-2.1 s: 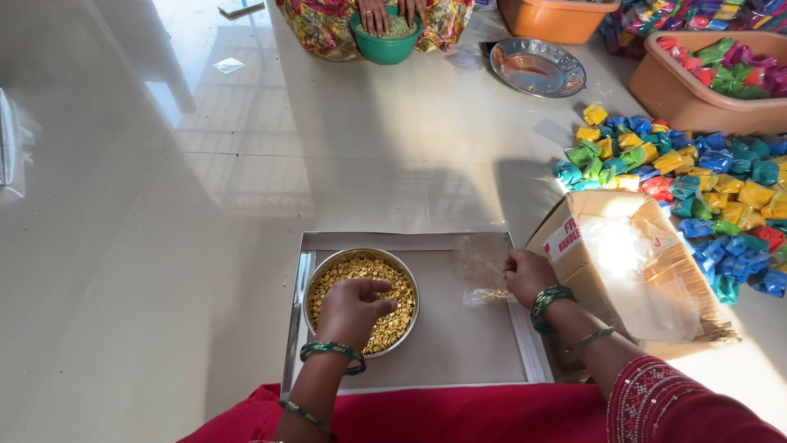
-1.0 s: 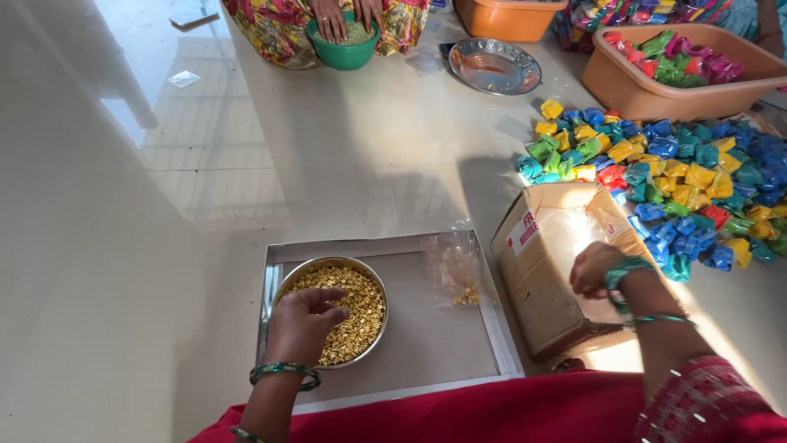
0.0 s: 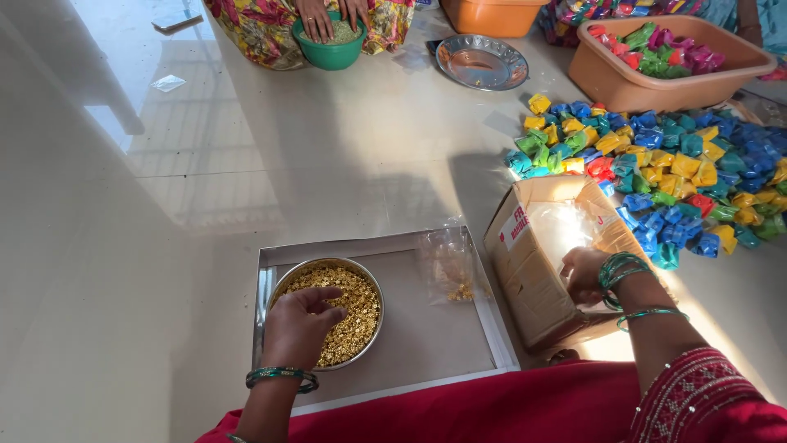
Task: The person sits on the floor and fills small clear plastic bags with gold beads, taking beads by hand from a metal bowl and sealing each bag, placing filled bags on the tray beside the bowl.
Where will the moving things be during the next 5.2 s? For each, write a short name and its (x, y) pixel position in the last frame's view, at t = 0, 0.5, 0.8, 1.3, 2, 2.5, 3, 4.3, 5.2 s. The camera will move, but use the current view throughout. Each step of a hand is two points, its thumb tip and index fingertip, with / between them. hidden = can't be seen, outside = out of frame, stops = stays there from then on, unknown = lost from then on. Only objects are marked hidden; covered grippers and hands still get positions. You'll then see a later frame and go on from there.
small clear plastic bag: hidden (462, 252) (409, 290) (389, 289) (393, 285) (396, 299) (376, 291) (335, 293) (331, 292)
left hand: (345, 311)/(337, 294) (403, 302)/(400, 283) (400, 292)/(401, 294) (375, 289)/(362, 300) (389, 293)/(383, 291) (389, 295)/(379, 295) (362, 288)/(358, 285) (325, 302)/(317, 300) (325, 302)/(318, 301)
right hand: (573, 292)/(565, 281) (474, 222)/(451, 227) (403, 263)/(381, 256) (414, 281)/(406, 281) (407, 298)/(397, 265) (409, 301)/(397, 268) (395, 293)/(390, 284) (336, 273)/(330, 269) (333, 270)/(326, 268)

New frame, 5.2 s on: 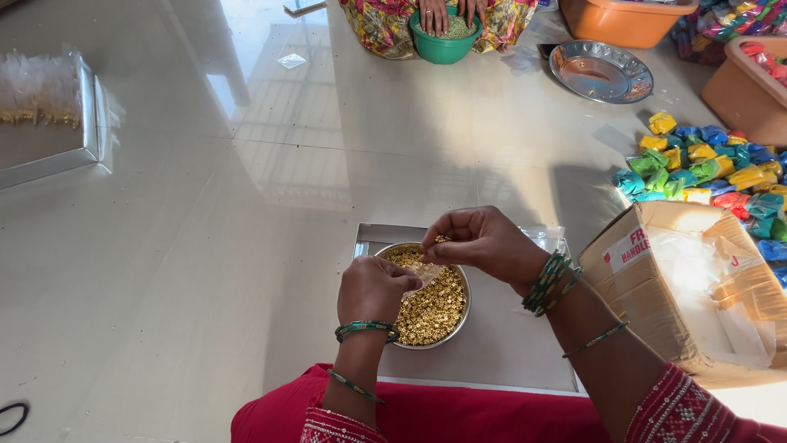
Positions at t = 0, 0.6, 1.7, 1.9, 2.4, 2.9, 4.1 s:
small clear plastic bag: (424, 273) (424, 279) (425, 266) (424, 265) (424, 263) (408, 263) (538, 299)
left hand: (418, 282)/(410, 279) (419, 281)/(407, 279) (418, 257)/(415, 250) (418, 255)/(416, 249) (416, 252)/(417, 246) (399, 242)/(410, 242) (418, 255)/(427, 257)
right hand: (435, 251)/(427, 248) (437, 271)/(431, 269) (434, 258)/(420, 259) (433, 255)/(418, 256) (429, 253)/(416, 249) (465, 231)/(452, 227) (559, 302)/(555, 300)

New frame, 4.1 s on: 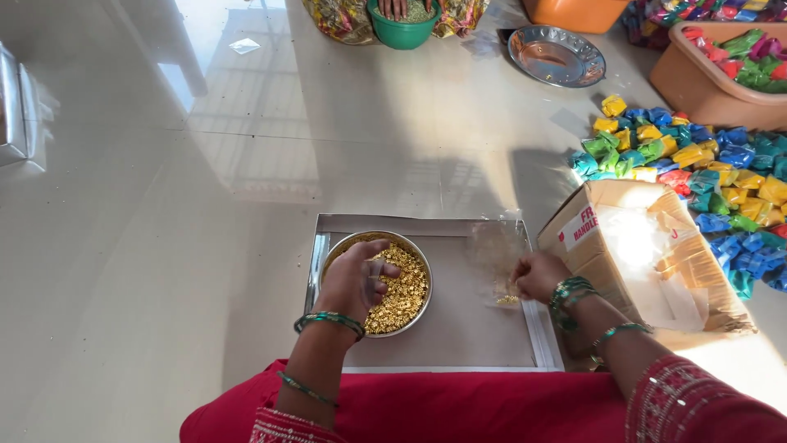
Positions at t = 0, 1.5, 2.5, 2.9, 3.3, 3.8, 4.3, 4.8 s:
small clear plastic bag: hidden (380, 255) (377, 258) (405, 277) (420, 282) (400, 271) stops
left hand: (376, 246)/(388, 247) (381, 260)/(378, 257) (377, 261)/(373, 262) (406, 284)/(397, 280) (414, 291)/(409, 286) (393, 276)/(385, 276) (395, 282)/(386, 279) (402, 264)/(381, 250)
right hand: (521, 285)/(517, 283) (416, 273)/(412, 273) (422, 268)/(419, 266) (423, 260)/(414, 254) (411, 252)/(404, 244) (443, 240)/(436, 246) (416, 259)/(413, 262) (414, 261)/(410, 261)

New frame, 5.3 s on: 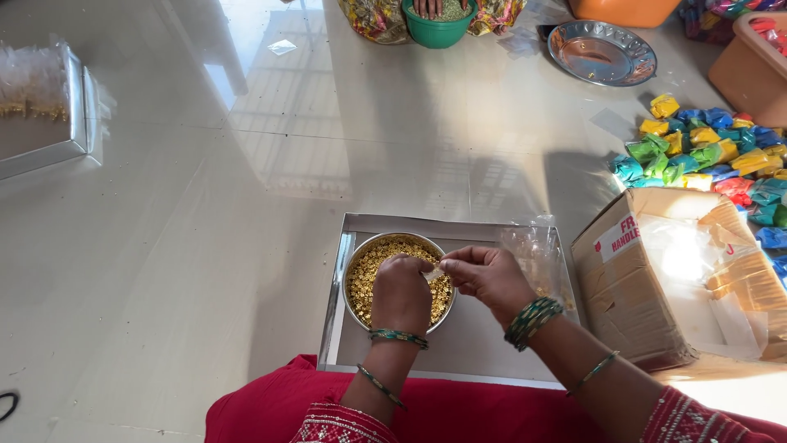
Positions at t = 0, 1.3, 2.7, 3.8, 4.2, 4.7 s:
small clear plastic bag: (434, 276) (439, 285) (513, 288) (529, 282) stops
left hand: (419, 271)/(430, 266) (434, 286)/(439, 274) (408, 259)/(411, 252) (404, 249)/(409, 240) (400, 253)/(405, 244) (390, 260)/(394, 252)
right hand: (449, 264)/(444, 263) (454, 274)/(439, 268) (528, 293)/(527, 295) (421, 369)/(426, 368) (439, 368)/(434, 367) (463, 289)/(458, 286)

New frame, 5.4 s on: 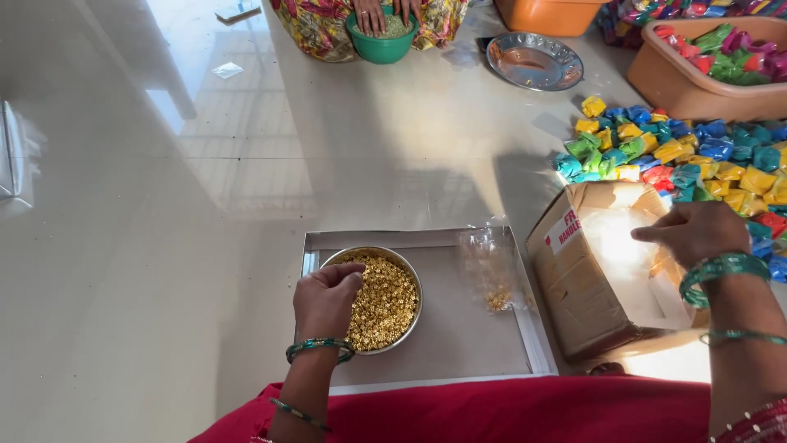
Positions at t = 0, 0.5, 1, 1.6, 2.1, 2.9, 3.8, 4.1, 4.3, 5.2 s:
small clear plastic bag: (625, 244) (431, 294) (402, 278) (323, 278) (341, 266) (364, 283) (383, 300) (470, 317) (480, 319) (484, 299)
left hand: (359, 276)/(362, 268) (427, 281)/(428, 277) (388, 272)/(391, 270) (337, 273)/(333, 274) (347, 274)/(347, 269) (364, 286)/(358, 279) (384, 279)/(390, 275) (374, 284)/(372, 269) (369, 289)/(370, 274) (359, 288)/(358, 273)
right hand: (632, 235)/(653, 235) (462, 276)/(450, 276) (447, 266)/(437, 266) (365, 321)/(376, 307) (372, 318)/(374, 316) (402, 276)/(401, 272) (422, 274)/(419, 261) (494, 301)/(490, 298) (502, 305)/(501, 304) (605, 279)/(608, 265)

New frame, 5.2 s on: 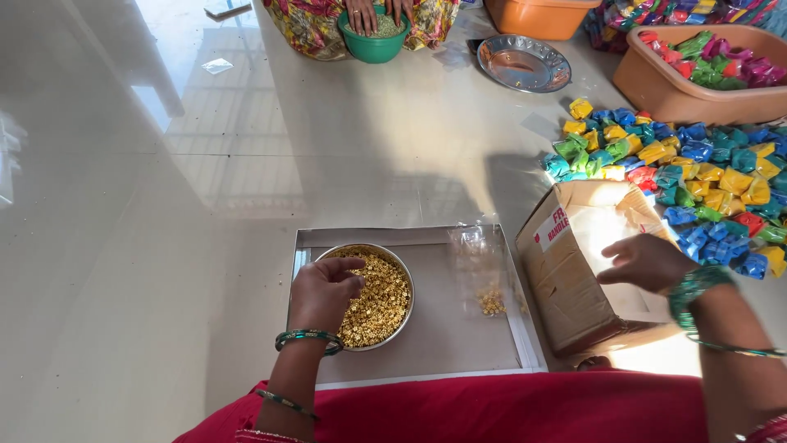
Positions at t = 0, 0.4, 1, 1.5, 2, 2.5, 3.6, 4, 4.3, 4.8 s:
small clear plastic bag: hidden (619, 261) (630, 248) (449, 263) (430, 301) (380, 257) (393, 292) (394, 291) (386, 284) (378, 269)
left hand: (360, 279)/(359, 264) (359, 280)/(357, 265) (360, 279)/(358, 262) (402, 269)/(411, 269) (418, 282)/(414, 280) (366, 263)/(362, 259) (381, 299)/(372, 295) (383, 301)/(378, 296) (371, 281)/(370, 279) (364, 272)/(369, 272)
right hand: (601, 271)/(604, 258) (624, 258)/(635, 258) (653, 232)/(649, 233) (455, 251)/(440, 247) (450, 279)/(440, 276) (399, 317)/(401, 311) (414, 279)/(405, 274) (412, 279)/(402, 270) (434, 253)/(423, 247) (390, 298)/(391, 265)

